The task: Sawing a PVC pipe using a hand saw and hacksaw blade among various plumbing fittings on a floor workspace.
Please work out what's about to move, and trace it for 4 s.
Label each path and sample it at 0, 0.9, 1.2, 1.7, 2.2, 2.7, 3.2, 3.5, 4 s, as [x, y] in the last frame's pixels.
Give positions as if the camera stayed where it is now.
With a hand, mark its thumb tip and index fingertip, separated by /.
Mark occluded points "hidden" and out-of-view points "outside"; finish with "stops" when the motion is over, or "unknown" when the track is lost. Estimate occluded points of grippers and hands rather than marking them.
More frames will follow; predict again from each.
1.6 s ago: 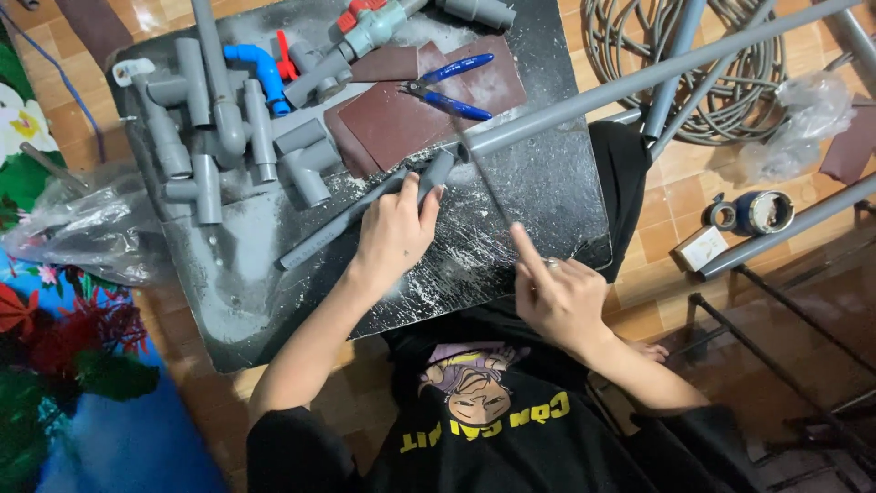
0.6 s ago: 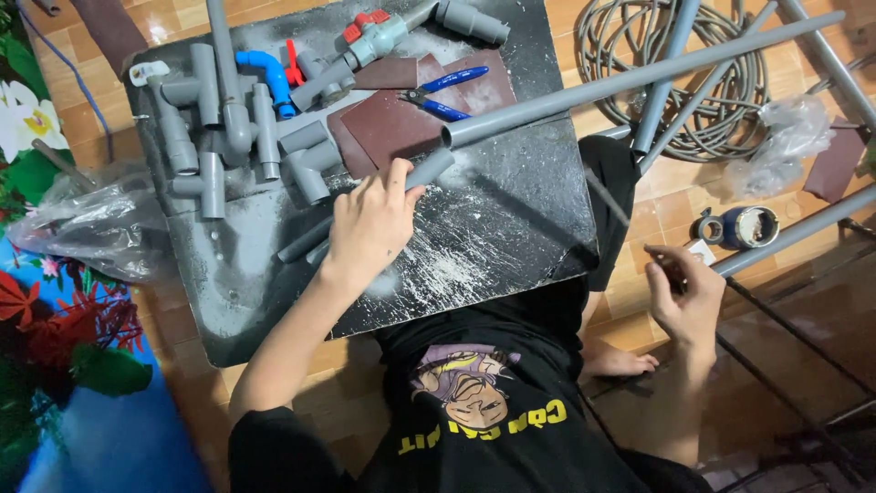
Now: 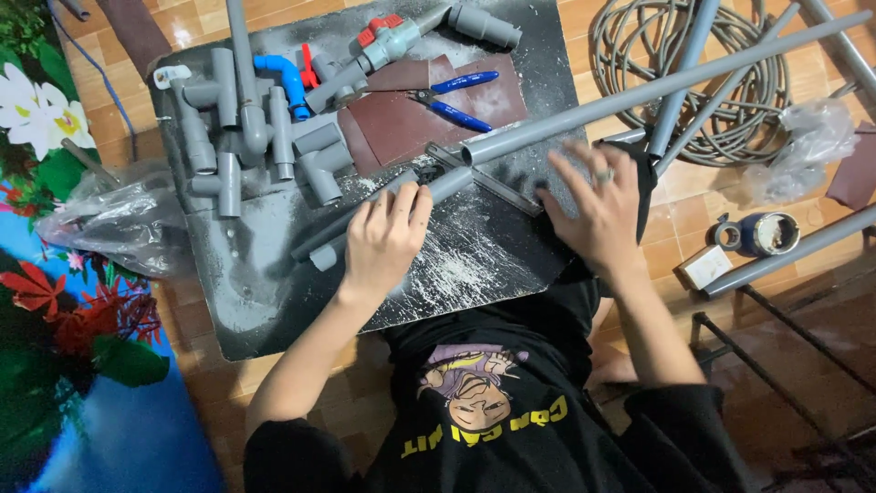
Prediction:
long gray PVC pipe: [667, 85] [706, 55] [792, 58] outside [790, 107] [756, 127] [726, 113] [746, 91] [726, 86]
short gray PVC pipe: [393, 216] [411, 240] [417, 249] [419, 245] [416, 248] [409, 234] stops
left hand: [419, 190]/[421, 189] [439, 234]/[436, 205] [452, 252]/[453, 228] [457, 248]/[462, 232] [456, 247]/[456, 231] [446, 225]/[446, 210] [448, 219]/[447, 203] [445, 223]/[445, 204] [429, 209]/[452, 203]
right hand: [546, 185]/[545, 149] [552, 108]/[536, 97] [588, 121]/[565, 119] [663, 225]/[628, 224] [666, 264]/[642, 269] [638, 277]/[629, 277] [644, 257]/[639, 247] stops

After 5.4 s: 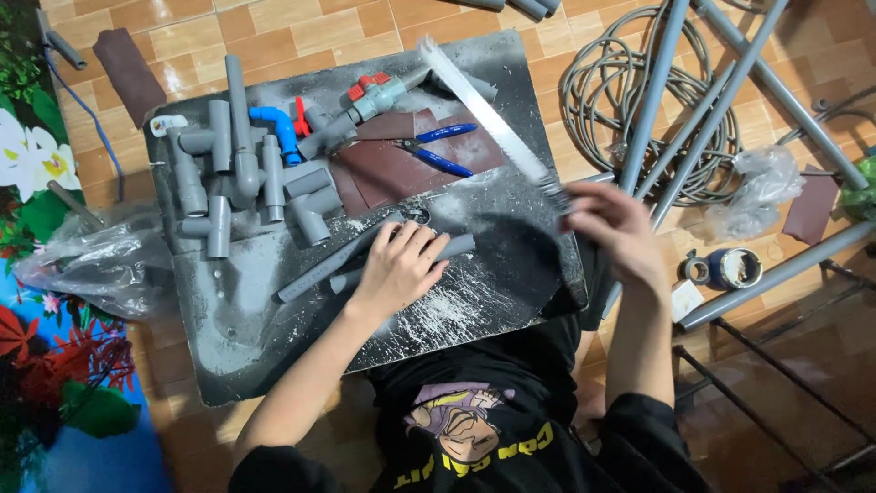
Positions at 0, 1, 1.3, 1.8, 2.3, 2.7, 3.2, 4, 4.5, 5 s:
hand saw with black handle: [517, 153] [460, 169] [391, 184] [380, 183] [385, 179] [398, 161] [385, 176] [398, 157] [396, 180] [386, 181]
short gray PVC pipe: [402, 264] [366, 233] [367, 238] stops
left hand: [447, 255]/[447, 236] [408, 207]/[404, 186] [407, 207]/[403, 194] [412, 211]/[401, 199] [408, 209]/[398, 199] [409, 207]/[397, 194] [406, 210]/[396, 200] stops
right hand: [561, 217]/[568, 182] [478, 177]/[460, 168] [447, 214]/[438, 182] [436, 214]/[420, 179] [437, 215]/[420, 184] [449, 205]/[430, 178] [433, 217]/[418, 182] [447, 205]/[430, 175] [445, 219]/[433, 179] [443, 221]/[425, 193]

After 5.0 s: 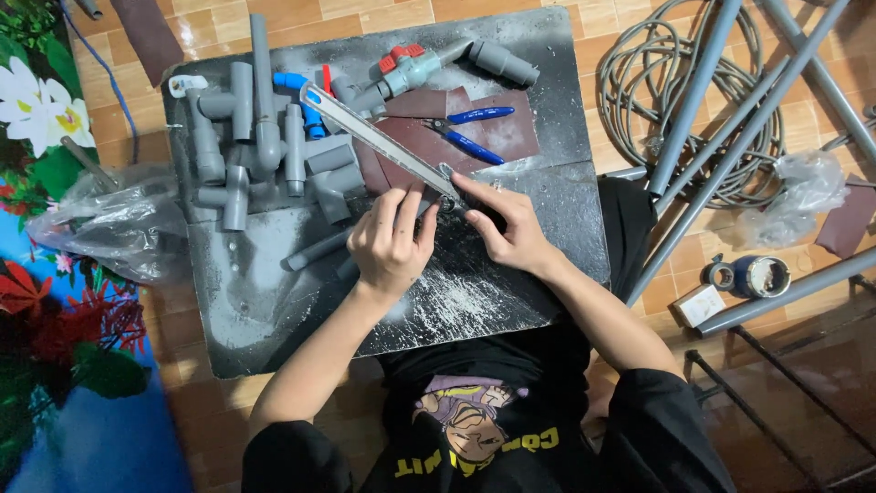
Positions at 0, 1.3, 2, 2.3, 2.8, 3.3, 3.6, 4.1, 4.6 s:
hand saw with black handle: [413, 163] [427, 156] [410, 169] [428, 168] [413, 170] [416, 186] [414, 181] [432, 149] [429, 117]
left hand: [438, 202]/[419, 182] [441, 204]/[426, 181] [441, 207]/[424, 184] [440, 206]/[426, 185] [443, 209]/[429, 188] [444, 211]/[427, 195] [444, 212]/[427, 192] [441, 205]/[427, 182] [445, 197]/[440, 181]
right hand: [469, 211]/[454, 179] [478, 201]/[461, 171] [476, 212]/[457, 181] [478, 212]/[464, 180] [475, 213]/[458, 184] [475, 218]/[456, 187] [478, 214]/[459, 189] [478, 199]/[462, 167] [490, 165]/[474, 135]

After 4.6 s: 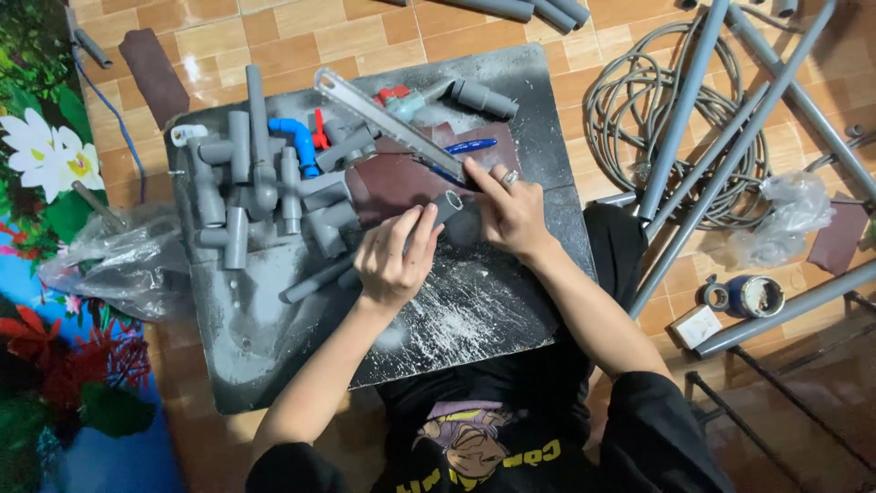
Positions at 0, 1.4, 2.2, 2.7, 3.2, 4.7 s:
hand saw with black handle: [422, 144] [419, 205] [378, 391] [370, 444] [401, 386] [404, 212]
short gray PVC pipe: [398, 242] [420, 297] hidden hidden [367, 439] [353, 272]
left hand: [439, 219]/[434, 204] [455, 302]/[466, 295] unknown
right hand: [481, 187]/[464, 160] [482, 232]/[471, 209] [439, 411]/[448, 418] [435, 432]/[440, 438] [457, 394]/[448, 396] [465, 237]/[468, 224]

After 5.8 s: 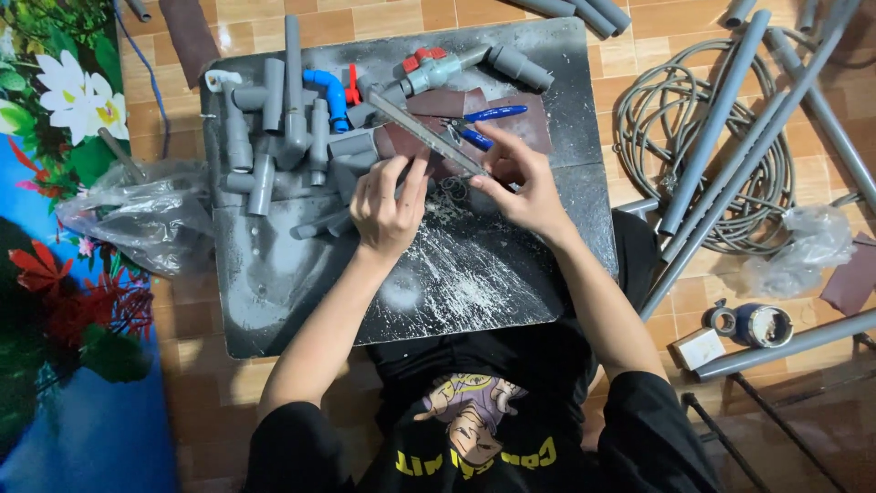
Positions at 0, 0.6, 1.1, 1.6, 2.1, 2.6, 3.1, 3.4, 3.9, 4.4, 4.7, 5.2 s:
hand saw with black handle: [449, 151] [445, 143] [442, 153] [444, 151] [444, 144] [456, 131] [441, 147] [455, 132] [445, 146] [437, 145] [436, 143] [448, 152]
left hand: [428, 165]/[426, 150] [431, 168]/[427, 156] [424, 166]/[433, 159] [411, 167]/[432, 156] [410, 166]/[434, 155] [408, 171]/[435, 158] [414, 171]/[439, 162] [414, 171]/[438, 160] [412, 173]/[437, 163] [413, 174]/[436, 161] [414, 172]/[438, 161] [418, 169]/[435, 161]
right hand: [472, 173]/[475, 127] [467, 173]/[458, 145] [465, 174]/[462, 131] [464, 174]/[457, 141] [469, 166]/[458, 141] [476, 158]/[468, 133] [464, 172]/[457, 138] [476, 160]/[467, 133] [465, 174]/[462, 138] [472, 174]/[457, 148] [470, 175]/[461, 146] [474, 178]/[470, 142]

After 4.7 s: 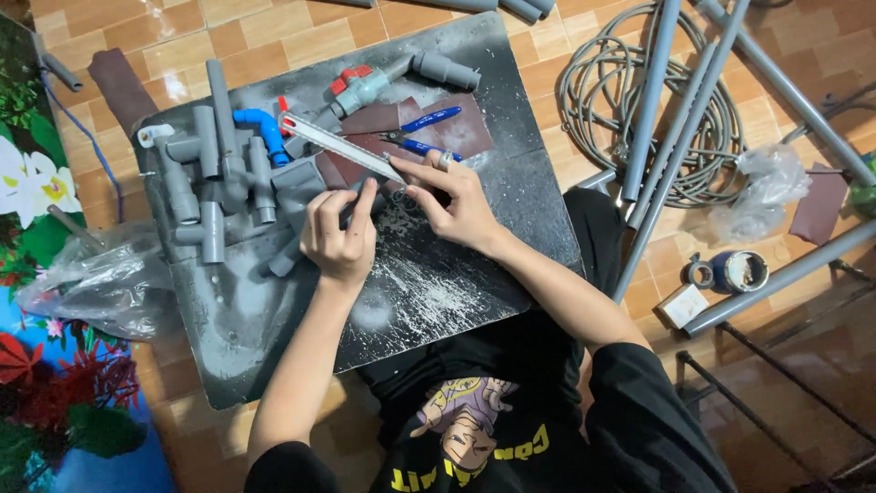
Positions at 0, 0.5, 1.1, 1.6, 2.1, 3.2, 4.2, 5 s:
hand saw with black handle: [370, 160] [382, 167] [377, 164] [380, 172] [393, 149] [378, 166] stops

